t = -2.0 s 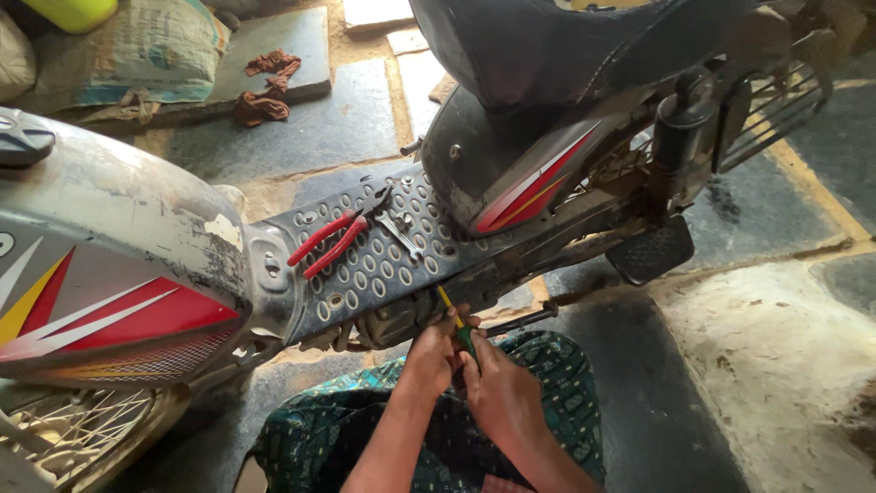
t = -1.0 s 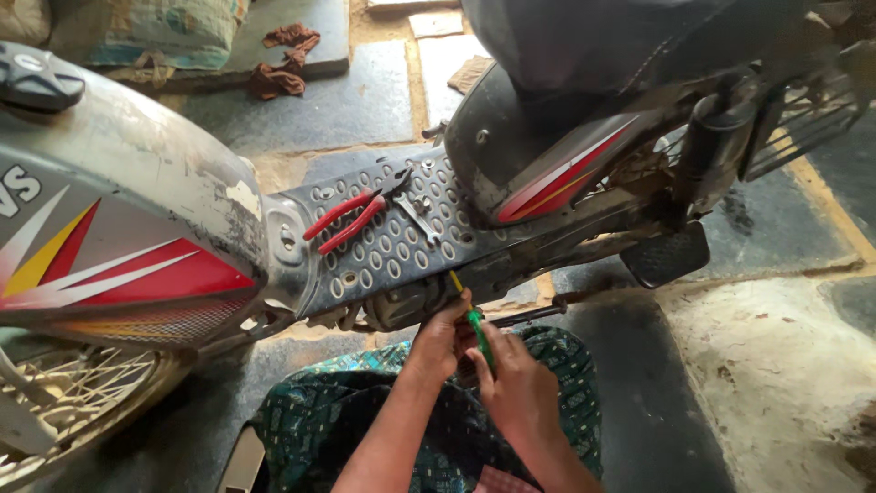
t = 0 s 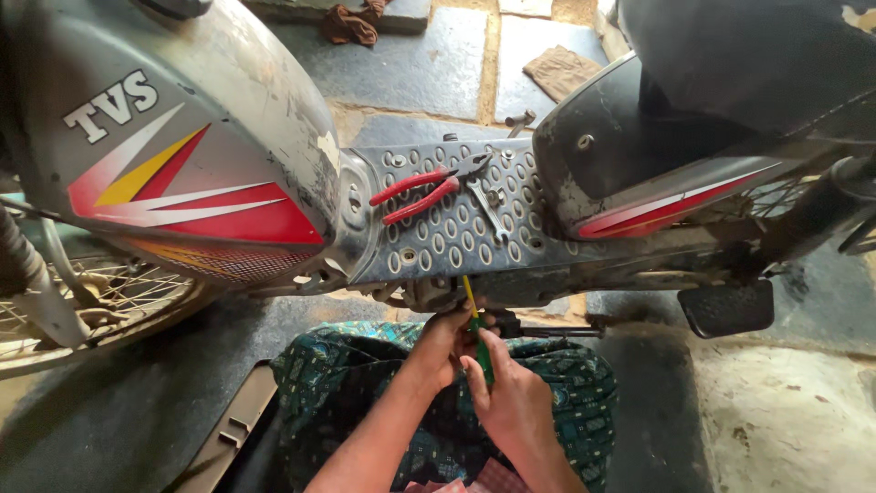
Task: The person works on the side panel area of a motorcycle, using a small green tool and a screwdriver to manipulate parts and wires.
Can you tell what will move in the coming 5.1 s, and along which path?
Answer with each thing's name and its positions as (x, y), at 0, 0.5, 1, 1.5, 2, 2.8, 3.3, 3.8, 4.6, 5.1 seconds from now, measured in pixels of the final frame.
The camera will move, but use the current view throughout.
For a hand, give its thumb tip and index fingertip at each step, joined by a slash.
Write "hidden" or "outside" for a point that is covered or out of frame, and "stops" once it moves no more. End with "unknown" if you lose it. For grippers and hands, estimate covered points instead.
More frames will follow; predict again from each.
green-handled screwdriver with yellow shaft: (476, 323) (478, 320) (478, 321) (478, 323) (481, 327) (487, 337) (484, 338) (489, 337) (483, 337) (481, 325)
left hand: (465, 305)/(482, 303) (471, 302)/(478, 306) (465, 303)/(485, 296) (475, 305)/(476, 307) (485, 309)/(482, 312) (489, 320)/(489, 330) (480, 313)/(486, 314) (481, 319)/(491, 314) (482, 323)/(484, 329) (472, 308)/(465, 300)
right hand: (466, 360)/(483, 329) (474, 358)/(485, 326) (477, 352)/(485, 325) (476, 362)/(484, 326) (483, 353)/(493, 324) (485, 375)/(498, 331) (474, 376)/(492, 328) (483, 374)/(500, 339) (477, 387)/(494, 345) (466, 371)/(483, 341)

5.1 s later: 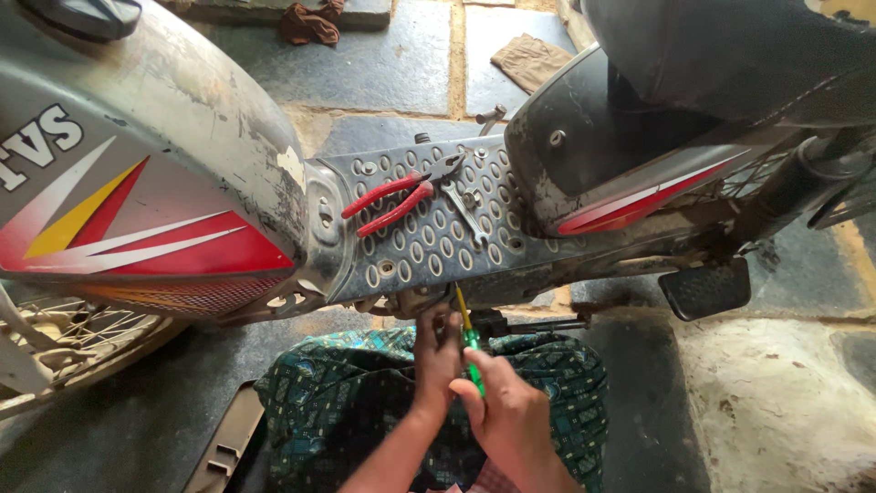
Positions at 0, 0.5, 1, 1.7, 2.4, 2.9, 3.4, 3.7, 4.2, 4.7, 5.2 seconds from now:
green-handled screwdriver with yellow shaft: (468, 333) hidden hidden (478, 315) (479, 325) (481, 322) (479, 324) (478, 317) stops
left hand: (459, 314)/(452, 306) (474, 333)/(484, 295) (470, 316)/(477, 301) (476, 319)/(480, 297) (478, 331)/(492, 294) (475, 323)/(477, 300) (475, 331)/(477, 306) (479, 331)/(472, 298) (480, 334)/(471, 303) (475, 336)/(477, 300) (466, 333)/(486, 294)
right hand: (455, 381)/(471, 349) (476, 348)/(473, 330) (474, 346)/(471, 330) (479, 337)/(487, 310) (472, 353)/(488, 323) (484, 352)/(490, 323) (469, 351)/(487, 325) (483, 343)/(488, 322) (468, 351)/(478, 330) (480, 351)/(478, 328) (486, 351)/(478, 326)

